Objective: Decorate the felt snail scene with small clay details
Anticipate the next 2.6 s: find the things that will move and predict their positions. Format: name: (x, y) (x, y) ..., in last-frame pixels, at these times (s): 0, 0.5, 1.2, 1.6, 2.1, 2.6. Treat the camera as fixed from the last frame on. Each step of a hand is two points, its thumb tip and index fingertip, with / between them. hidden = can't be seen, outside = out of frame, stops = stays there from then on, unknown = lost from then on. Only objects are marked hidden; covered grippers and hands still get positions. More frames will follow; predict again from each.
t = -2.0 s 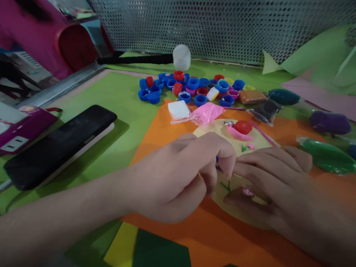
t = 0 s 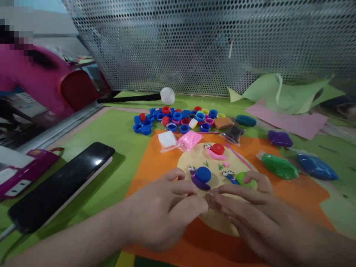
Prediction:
left hand: (186, 203)/(195, 218) (205, 210)/(220, 210) (192, 201)/(226, 218) (209, 212)/(225, 223) (216, 223)/(222, 224) (189, 198)/(212, 206)
right hand: (242, 212)/(217, 202) (253, 156)/(241, 147) (248, 147)/(243, 135) (247, 149)/(241, 137) stops

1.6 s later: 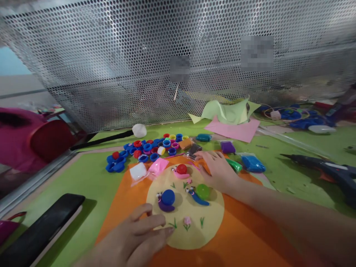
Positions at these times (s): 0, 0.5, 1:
left hand: (156, 233)/(173, 239) (158, 241)/(172, 241) (147, 226)/(167, 227)

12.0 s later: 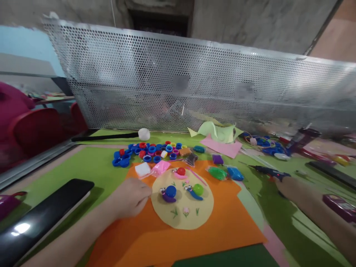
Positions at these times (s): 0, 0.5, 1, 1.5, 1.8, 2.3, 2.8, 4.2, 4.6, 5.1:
bag of pink clay: (160, 168) (160, 168) (160, 168) (160, 168) (160, 168) (160, 168) (160, 168) (168, 184) (170, 184) (172, 186)
left hand: (146, 193)/(142, 204) (142, 188)/(138, 198) (142, 188)/(139, 197) (142, 188)/(138, 199) (139, 178)/(149, 174) (147, 175)/(155, 175) (146, 173)/(155, 172) (158, 185)/(158, 185) (160, 186)/(165, 181) (159, 188)/(162, 190)

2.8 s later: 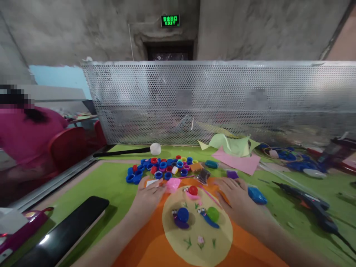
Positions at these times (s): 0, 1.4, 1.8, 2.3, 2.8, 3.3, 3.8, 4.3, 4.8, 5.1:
bag of pink clay: (173, 184) (181, 206) (184, 205) (186, 208) (192, 192) (188, 198) (186, 203) (184, 209) (184, 214) (185, 208)
left hand: (158, 190)/(167, 189) (170, 208)/(170, 207) (172, 208)/(177, 203) (171, 211)/(175, 214) (150, 184)/(149, 186) (166, 199)/(162, 201) (168, 206)/(168, 208) (172, 210)/(171, 215) (170, 214)/(173, 218) (163, 204)/(165, 207)
right hand: (218, 191)/(210, 186) (187, 215)/(186, 206) (187, 213)/(186, 206) (189, 217)/(188, 208) (194, 197)/(197, 195) (190, 203)/(193, 200) (189, 209)/(186, 200) (188, 215)/(184, 206) (188, 221)/(182, 215) (189, 214)/(185, 206)

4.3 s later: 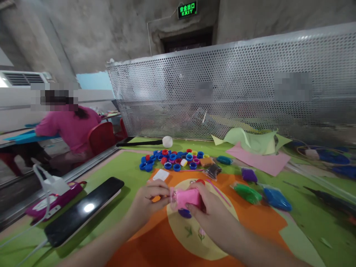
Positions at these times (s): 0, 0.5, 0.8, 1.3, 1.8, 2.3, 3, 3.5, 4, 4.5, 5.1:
bag of pink clay: (186, 198) (186, 203) (188, 197) (197, 186) (191, 190) (187, 198) (187, 200) (200, 181) (172, 178) stops
left hand: (173, 196)/(173, 201) (172, 200)/(175, 205) (166, 191)/(167, 193) (158, 174)/(161, 170) (166, 189)/(165, 188) (170, 193)/(172, 197) (171, 202)/(171, 205) (158, 172)/(159, 175) (158, 179)/(157, 180) (168, 191)/(173, 196) (192, 199)/(191, 202)
right hand: (189, 204)/(186, 195) (189, 210)/(183, 203) (191, 204)/(187, 196) (195, 190)/(194, 182) (185, 194)/(184, 186) (186, 204)/(181, 195) (190, 207)/(182, 197) (195, 185)/(196, 178) (169, 177)/(168, 160) (170, 194)/(164, 191) (198, 199)/(186, 193)

